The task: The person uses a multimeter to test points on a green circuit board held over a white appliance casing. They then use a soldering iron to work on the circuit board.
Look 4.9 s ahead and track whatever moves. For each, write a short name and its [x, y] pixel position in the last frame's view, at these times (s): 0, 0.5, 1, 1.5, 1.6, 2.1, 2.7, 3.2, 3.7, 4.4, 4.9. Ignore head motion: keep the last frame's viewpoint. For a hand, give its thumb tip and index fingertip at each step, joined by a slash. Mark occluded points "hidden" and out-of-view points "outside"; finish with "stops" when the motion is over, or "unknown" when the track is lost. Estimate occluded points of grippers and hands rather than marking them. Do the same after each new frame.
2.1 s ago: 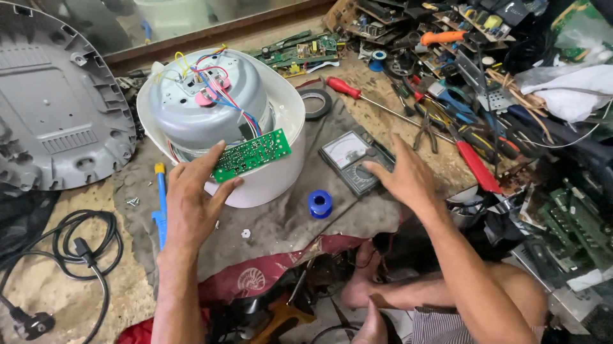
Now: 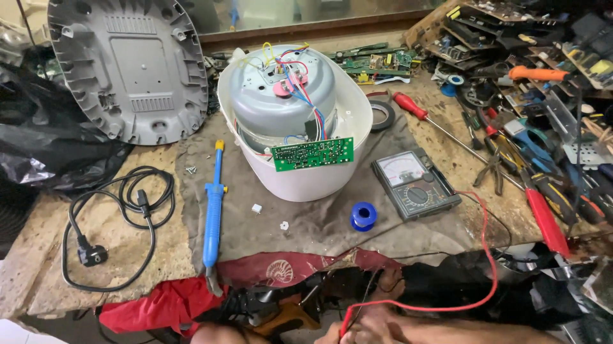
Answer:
black multimeter probe: hidden hidden outside [373, 335] [369, 332] [356, 331] [362, 343] stops
right hand: [387, 309]/[372, 304] [386, 290]/[388, 271] outside [379, 340]/[369, 326] [375, 339]/[367, 325] [366, 332]/[362, 332] [451, 185]/[452, 175] [434, 181]/[436, 174] [430, 180]/[443, 178] [433, 183]/[437, 171] [432, 182]/[441, 177]

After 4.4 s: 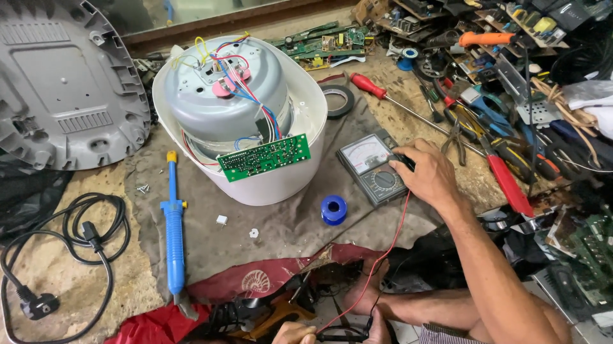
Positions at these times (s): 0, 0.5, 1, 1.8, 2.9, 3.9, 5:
right hand: [392, 164]/[395, 151] [391, 163]/[399, 157] [396, 162]/[398, 154] [382, 180]/[387, 179] [390, 163]/[403, 157] [393, 163]/[396, 155] [392, 163]/[397, 155]

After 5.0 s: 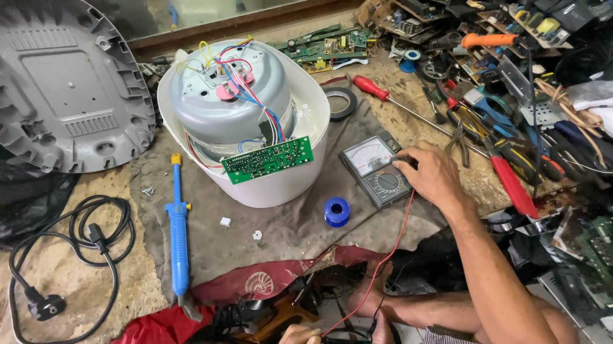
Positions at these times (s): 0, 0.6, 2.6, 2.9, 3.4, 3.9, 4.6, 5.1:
green circuit board with wires: [267, 160] [267, 160] [267, 160] [267, 160] [267, 160] [273, 158] [277, 151] [276, 152]
red multimeter probe: hidden hidden outside outside [290, 325] [223, 208] [226, 171] [221, 178]
black multimeter probe: [343, 341] [342, 340] [339, 331] [366, 330] [365, 339] [330, 165] [324, 165] [326, 170]
left hand: [316, 327]/[322, 331] [315, 327]/[320, 331] [302, 334]/[310, 326] outside/[329, 341] [264, 334]/[256, 325] [234, 192]/[225, 166] [242, 150]/[239, 132] [229, 153]/[228, 135]
right hand: [395, 164]/[400, 157] [394, 165]/[401, 158] [367, 267]/[376, 264] [365, 328]/[343, 325] [306, 339]/[301, 330] [291, 152]/[289, 142] [289, 150]/[286, 144] [291, 155]/[290, 147]

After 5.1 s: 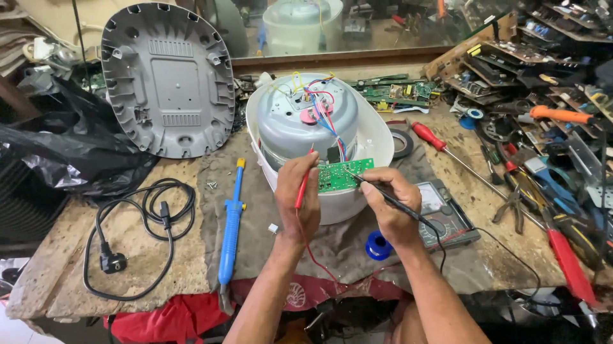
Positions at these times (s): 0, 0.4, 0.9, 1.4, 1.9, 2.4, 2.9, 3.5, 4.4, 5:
red multimeter probe: [303, 187] [299, 190] [296, 191] [300, 194] [298, 191] [295, 192] [295, 192] [293, 191] [287, 188] [288, 188]
black multimeter probe: [393, 202] [387, 202] [380, 200] [383, 199] [387, 200] [386, 202] [386, 203] [391, 201] [392, 206] [390, 207]
left hand: [315, 168]/[318, 154] [318, 172]/[321, 157] [315, 178]/[322, 164] [320, 178]/[325, 169] [321, 180]/[325, 167] [317, 183]/[326, 172] [317, 182]/[325, 172] [316, 181]/[323, 171] [308, 182]/[315, 172] [308, 180]/[315, 172]
right hand: [363, 181]/[363, 175] [357, 184]/[360, 179] [350, 184]/[353, 180] [354, 182]/[357, 177] [355, 186]/[361, 179] [353, 186]/[356, 179] [352, 187]/[354, 180] [360, 185]/[362, 179] stops

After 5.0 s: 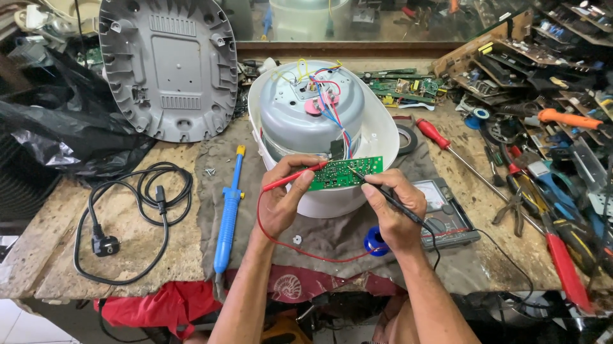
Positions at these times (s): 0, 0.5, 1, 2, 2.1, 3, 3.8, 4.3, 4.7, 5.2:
red multimeter probe: [291, 178] [299, 175] [300, 177] [300, 177] [301, 176] [302, 176] [301, 177] [301, 170] [304, 167] [304, 163]
black multimeter probe: [395, 203] [389, 200] [386, 203] [387, 202] [386, 202] [387, 202] [386, 202] [385, 206] stops
left hand: [313, 170]/[319, 162] [323, 172]/[326, 164] [324, 172]/[328, 165] [324, 172]/[329, 165] [325, 172]/[330, 166] [325, 172]/[330, 165] [325, 172]/[330, 165] [327, 168]/[331, 162] [329, 167]/[333, 160] [328, 162]/[332, 159]

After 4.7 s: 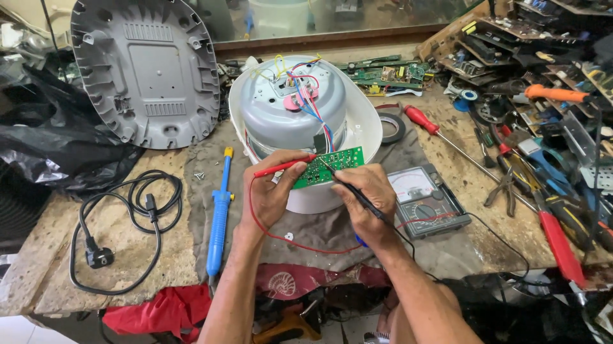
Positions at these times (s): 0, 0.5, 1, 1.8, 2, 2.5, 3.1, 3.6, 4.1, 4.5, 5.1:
right hand: [335, 185]/[336, 174] [333, 185]/[335, 174] [333, 184]/[335, 175] [334, 184]/[336, 174] [335, 183]/[337, 174] [336, 184]/[337, 174] [336, 185]/[338, 172] [351, 180]/[346, 171] [347, 181]/[344, 172] stops

